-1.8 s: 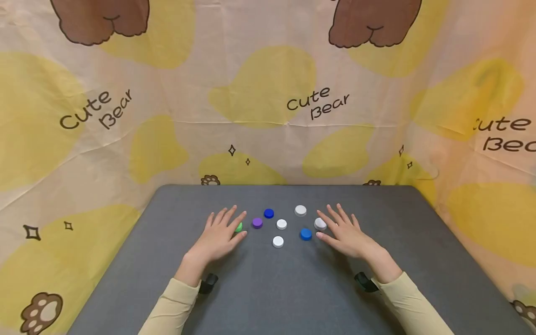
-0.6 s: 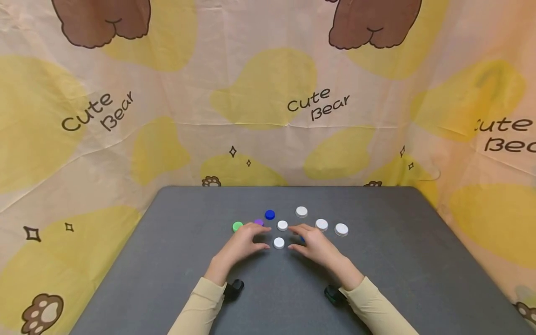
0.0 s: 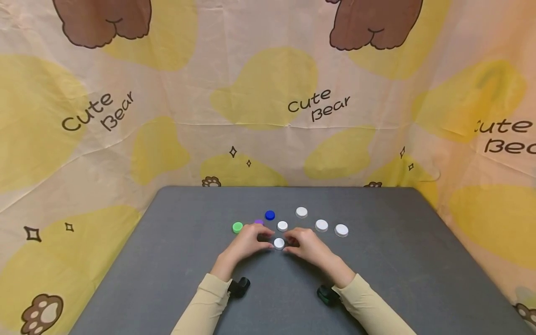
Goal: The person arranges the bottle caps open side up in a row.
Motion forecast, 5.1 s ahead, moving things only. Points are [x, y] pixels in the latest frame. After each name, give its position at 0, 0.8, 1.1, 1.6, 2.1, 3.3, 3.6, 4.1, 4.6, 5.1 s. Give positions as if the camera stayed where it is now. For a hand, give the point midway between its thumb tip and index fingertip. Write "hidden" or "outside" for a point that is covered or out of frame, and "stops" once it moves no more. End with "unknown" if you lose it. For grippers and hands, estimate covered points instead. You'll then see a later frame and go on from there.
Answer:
small white bottle cap: [279, 243] [279, 244] [279, 244] [276, 245] [268, 247] [244, 249] [240, 249] [237, 248] [234, 248] [229, 249]
left hand: [271, 242] [275, 247] [275, 246] [273, 247] [265, 250] [239, 249] [235, 248] [234, 248] [231, 250] [225, 253]
right hand: [281, 245] [277, 247] [277, 248] [274, 248] [265, 250] [240, 252] [237, 250] [236, 248] [233, 246] [226, 252]

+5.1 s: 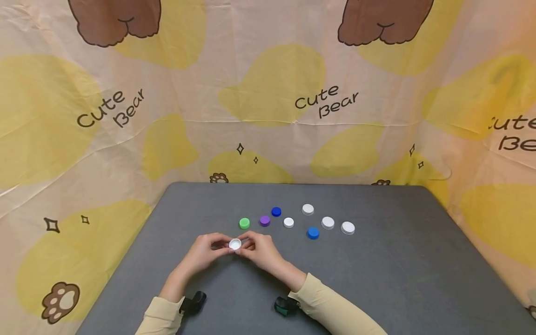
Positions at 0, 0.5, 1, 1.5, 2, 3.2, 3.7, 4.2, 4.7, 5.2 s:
small white bottle cap: [235, 244] [226, 250] [218, 252] [213, 253] [208, 254] [204, 254] stops
left hand: [231, 248] [222, 252] [214, 253] [208, 254] [203, 254] [200, 253] [208, 242] [223, 230] [235, 225] [241, 224]
right hand: [232, 247] [224, 254] [217, 256] [212, 257] [207, 259] [204, 257] [217, 248] [233, 237] [244, 230] [245, 227]

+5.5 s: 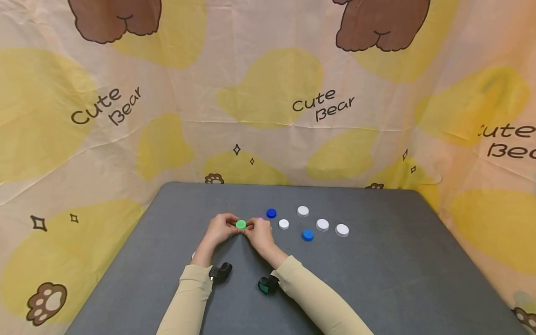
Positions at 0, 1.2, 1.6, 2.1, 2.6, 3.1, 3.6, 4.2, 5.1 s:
green bottle cap: [241, 224] [243, 227] [244, 233] [242, 239] [239, 242] [236, 241] [235, 243] [234, 246] [224, 243]
left hand: [237, 226] [239, 229] [241, 235] [240, 241] [236, 244] [232, 244] [230, 245] [230, 246] [220, 245]
right hand: [240, 229] [241, 231] [242, 236] [240, 242] [236, 243] [233, 242] [234, 240] [233, 242] [222, 245]

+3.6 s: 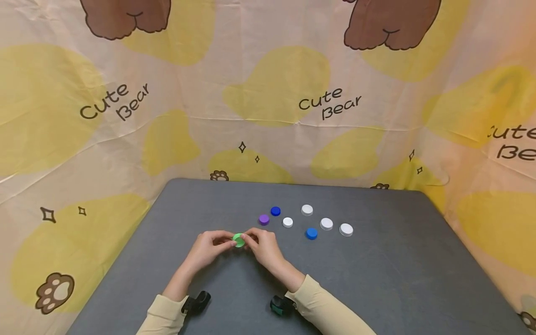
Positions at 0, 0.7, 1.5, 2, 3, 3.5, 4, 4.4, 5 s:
green bottle cap: [239, 240] [238, 243] [229, 240] [227, 243] [227, 251] [225, 252] [223, 254] stops
left hand: [234, 242] [234, 243] [224, 241] [221, 246] [222, 253] [221, 254] [219, 255] [219, 255] [232, 238]
right hand: [238, 238] [237, 239] [226, 242] [225, 246] [225, 254] [224, 256] [222, 257] [222, 257] [236, 245]

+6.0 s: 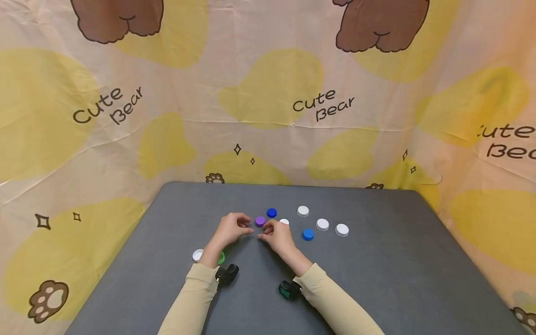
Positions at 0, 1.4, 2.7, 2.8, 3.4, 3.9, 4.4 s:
purple bottle cap: [260, 221] [259, 222] [256, 231] [255, 232] [251, 238] [247, 245] [244, 249]
left hand: [249, 227] [256, 223] [253, 233] [252, 234] [248, 240] [245, 247] [242, 253]
right hand: [258, 234] [258, 225] [254, 235] [254, 235] [249, 241] [245, 248] [242, 252]

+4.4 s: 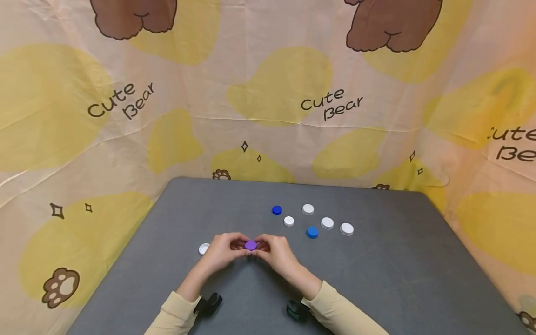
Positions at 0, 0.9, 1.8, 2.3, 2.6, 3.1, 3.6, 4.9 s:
purple bottle cap: [250, 245] [249, 244] [248, 247] [248, 249] [246, 249] [244, 246] [241, 245] [242, 252]

